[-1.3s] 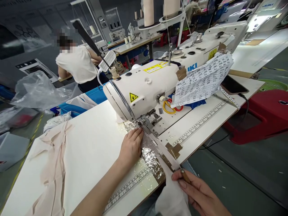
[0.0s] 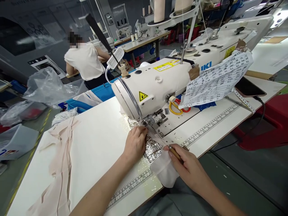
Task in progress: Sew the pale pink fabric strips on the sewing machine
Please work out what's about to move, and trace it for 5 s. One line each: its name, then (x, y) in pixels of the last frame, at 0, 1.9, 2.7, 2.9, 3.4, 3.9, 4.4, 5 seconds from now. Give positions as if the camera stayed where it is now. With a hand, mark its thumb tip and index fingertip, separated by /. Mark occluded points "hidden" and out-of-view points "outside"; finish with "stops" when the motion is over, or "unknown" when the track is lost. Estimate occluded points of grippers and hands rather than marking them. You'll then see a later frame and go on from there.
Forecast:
wooden-handled awl: (172, 151) (168, 162) (155, 134) (155, 134) (153, 134) (153, 134) (154, 132) (184, 170)
pale pink fabric strip: (164, 161) (154, 162) (149, 148) (149, 149) (149, 149) (148, 149) (149, 151) (165, 163)
left hand: (141, 136)/(149, 130) (143, 128)/(144, 129) (141, 129)/(144, 130) (141, 129)/(144, 130) (142, 129)/(143, 130) (142, 128)/(142, 130) (138, 133)/(148, 131) (146, 140)/(151, 133)
right hand: (171, 151)/(165, 152) (166, 168)/(160, 164) (160, 138)/(156, 136) (160, 138)/(155, 136) (158, 139)/(154, 135) (158, 138)/(154, 136) (161, 142)/(156, 137) (191, 175)/(178, 169)

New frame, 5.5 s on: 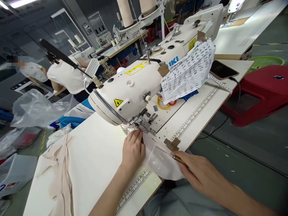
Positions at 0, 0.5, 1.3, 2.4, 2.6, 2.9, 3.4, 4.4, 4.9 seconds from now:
wooden-handled awl: (176, 158) (170, 154) (161, 149) (153, 146) (159, 142) (168, 137) (168, 138) (164, 138) (145, 139)
pale pink fabric strip: (160, 156) (159, 156) (159, 154) (151, 146) (154, 149) (158, 145) (157, 143) (152, 141) (121, 129)
left hand: (140, 141)/(143, 132) (142, 142)/(143, 131) (146, 145)/(146, 132) (146, 143)/(146, 133) (144, 142)/(145, 133) (147, 143)/(147, 134) (147, 144)/(147, 134) (146, 141)/(145, 131) (142, 140)/(143, 131)
right hand: (182, 161)/(171, 158) (177, 157)/(168, 155) (171, 153)/(163, 151) (162, 151)/(156, 151) (166, 146)/(160, 144) (169, 140)/(165, 141) (170, 140)/(166, 143) (166, 142)/(160, 140) (149, 144)/(146, 145)

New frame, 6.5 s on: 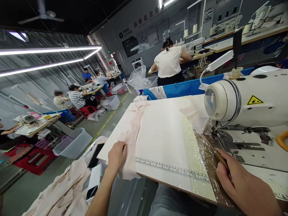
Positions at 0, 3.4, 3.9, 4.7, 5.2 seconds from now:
wooden-handled awl: (219, 157) hidden hidden outside outside
pale pink fabric strip: (130, 147) (246, 209) (250, 203) (263, 206) (257, 199)
left hand: (125, 145)/(126, 147) (223, 158)/(217, 141) (224, 162)/(224, 151) (223, 161)/(223, 149) (222, 159)/(222, 149)

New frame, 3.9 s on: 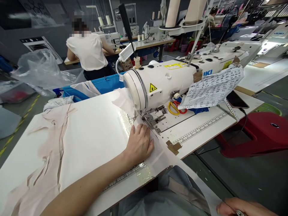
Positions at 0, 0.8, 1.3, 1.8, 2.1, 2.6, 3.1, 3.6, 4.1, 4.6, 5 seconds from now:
wooden-handled awl: hidden (211, 188) (194, 172) (181, 165) (182, 167) (180, 168) (185, 168) (189, 170) (173, 152) (161, 138) (153, 130)
pale pink fabric strip: (169, 157) (173, 155) (170, 154) (164, 151) (165, 155) (162, 153) (163, 151) (166, 148) (157, 141) (148, 135) (152, 152)
left hand: (153, 139)/(151, 130) (152, 139)/(151, 129) (151, 137)/(150, 129) (144, 132)/(146, 127) (145, 134)/(147, 127) (145, 132)/(146, 123) (149, 136)/(150, 128) (147, 136)/(149, 128) unknown

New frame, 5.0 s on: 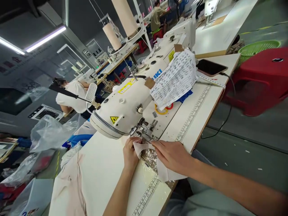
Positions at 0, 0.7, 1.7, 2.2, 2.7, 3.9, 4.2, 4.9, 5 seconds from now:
wooden-handled awl: (150, 142) (149, 142) (174, 162) (209, 177) (202, 160) (175, 154) (171, 154) (162, 148) (161, 148)
pale pink fabric strip: (160, 165) (159, 164) (169, 157) (178, 162) (181, 159) (171, 162) (169, 163) (167, 167) (167, 167)
left hand: (141, 141)/(143, 142) (141, 140)/(141, 140) (138, 148)/(146, 142) (146, 151)/(148, 140) (143, 151)/(148, 140) (141, 147)/(147, 141) (141, 147)/(145, 139) (143, 148)/(147, 142) (143, 148)/(146, 142)
right hand: (157, 149)/(152, 146) (155, 147)/(151, 145) (182, 163)/(171, 163) (211, 182)/(199, 179) (196, 165)/(194, 166) (172, 157)/(171, 160) (169, 155)/(166, 157) (160, 150)/(160, 154) (159, 150)/(158, 153)

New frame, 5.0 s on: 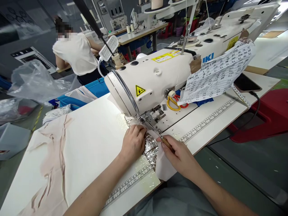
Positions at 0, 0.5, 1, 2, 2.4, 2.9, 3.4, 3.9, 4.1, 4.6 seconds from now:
wooden-handled awl: (165, 141) (164, 142) (145, 169) (152, 132) stops
pale pink fabric strip: (164, 161) (157, 157) (147, 160) (150, 147) (150, 147) (149, 147) (148, 146) stops
left hand: (142, 134)/(148, 130) (142, 135)/(145, 126) (142, 126)/(143, 131) (141, 124)/(142, 128) (141, 124)/(141, 125) stops
right hand: (164, 143)/(159, 145) (162, 144)/(157, 144) (151, 173)/(139, 169) (157, 136)/(153, 131) (157, 137)/(151, 132) stops

